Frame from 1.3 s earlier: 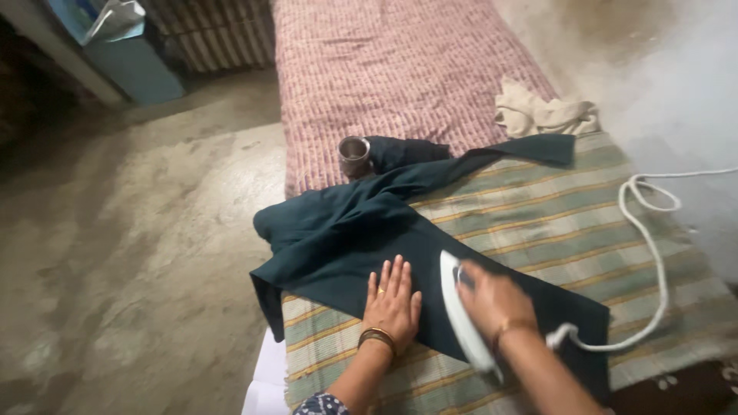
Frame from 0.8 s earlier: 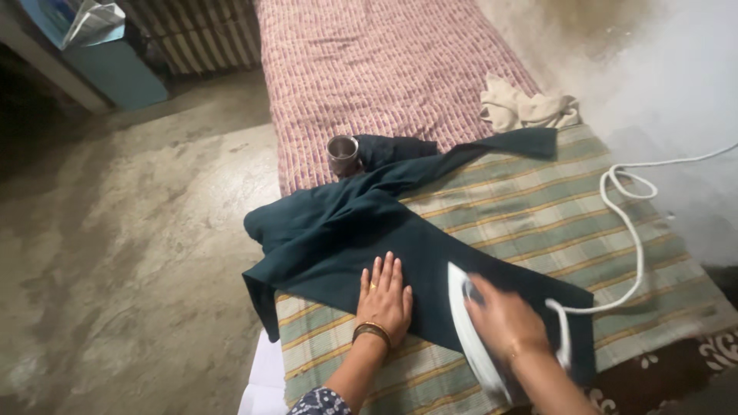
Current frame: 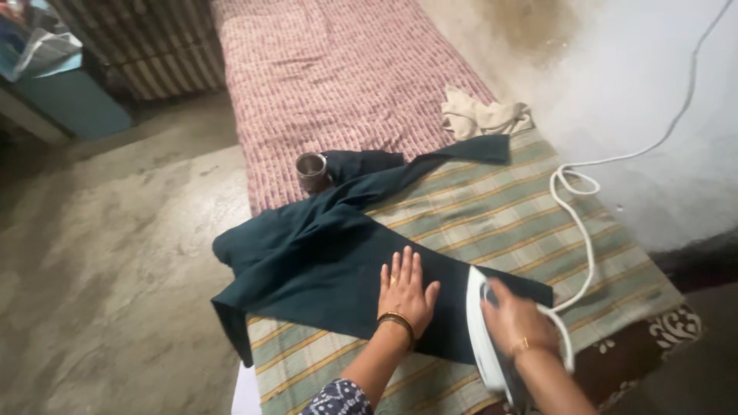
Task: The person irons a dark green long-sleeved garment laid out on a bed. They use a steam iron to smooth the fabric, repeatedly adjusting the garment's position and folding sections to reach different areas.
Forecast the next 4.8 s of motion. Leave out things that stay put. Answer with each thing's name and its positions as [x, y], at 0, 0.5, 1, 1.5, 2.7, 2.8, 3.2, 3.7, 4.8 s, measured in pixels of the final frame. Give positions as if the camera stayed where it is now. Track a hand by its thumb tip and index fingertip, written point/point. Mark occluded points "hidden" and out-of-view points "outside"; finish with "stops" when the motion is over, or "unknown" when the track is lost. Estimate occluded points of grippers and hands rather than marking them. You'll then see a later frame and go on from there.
white corded clothes iron: [494, 334] [524, 278] [550, 360] [517, 343] [346, 277] [330, 275] [378, 314] [273, 308] [315, 318]
left hand: [434, 283]/[412, 254] [440, 291]/[411, 256] [443, 294]/[414, 259] [438, 289]/[410, 255] [314, 338]/[280, 333] [313, 338]/[279, 332] [301, 340]/[265, 330] [301, 343]/[260, 339] [290, 347]/[253, 338]
right hand: [483, 304]/[492, 282] [516, 247]/[527, 229] [544, 337]/[556, 315] [514, 326]/[514, 304] [313, 275]/[297, 259] [295, 274]/[279, 257] [351, 313]/[331, 298] [233, 313]/[217, 300] [280, 319]/[265, 301]

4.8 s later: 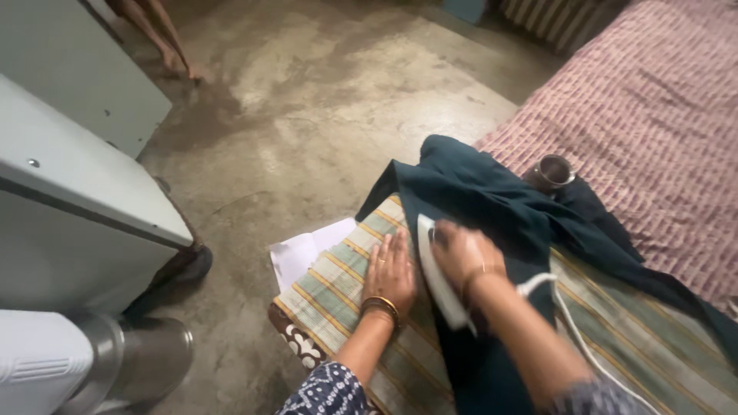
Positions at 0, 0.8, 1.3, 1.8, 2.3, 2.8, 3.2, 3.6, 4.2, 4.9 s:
white corded clothes iron: [446, 274] [437, 256] [534, 385] [538, 302] [524, 352] [499, 312] [498, 375] [479, 266] [472, 368] [478, 397]
left hand: [407, 264]/[401, 231] [417, 262]/[400, 234] [471, 310]/[447, 269] [476, 313]/[443, 271] [473, 309]/[443, 268] [470, 305]/[437, 262] [469, 306]/[433, 262] [467, 302]/[428, 257] [435, 309]/[408, 264] [439, 311]/[411, 269]
right hand: [433, 245]/[437, 224] [425, 228]/[427, 208] [534, 377]/[535, 348] [527, 272]/[528, 250] [518, 333]/[513, 306] [488, 287]/[487, 266] [502, 378]/[497, 349] [464, 240]/[465, 218] [466, 353]/[466, 326] [478, 370]/[478, 343]

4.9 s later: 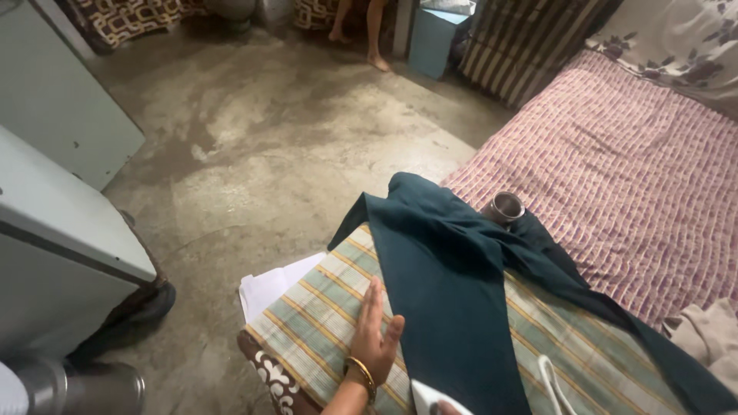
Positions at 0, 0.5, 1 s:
white corded clothes iron: [439, 402] [405, 266] [480, 380]
left hand: [400, 318]/[375, 281] [401, 313]/[374, 276] [430, 331]/[410, 290]
right hand: [438, 375]/[439, 350] [392, 241]/[395, 224] [490, 382]/[486, 359]

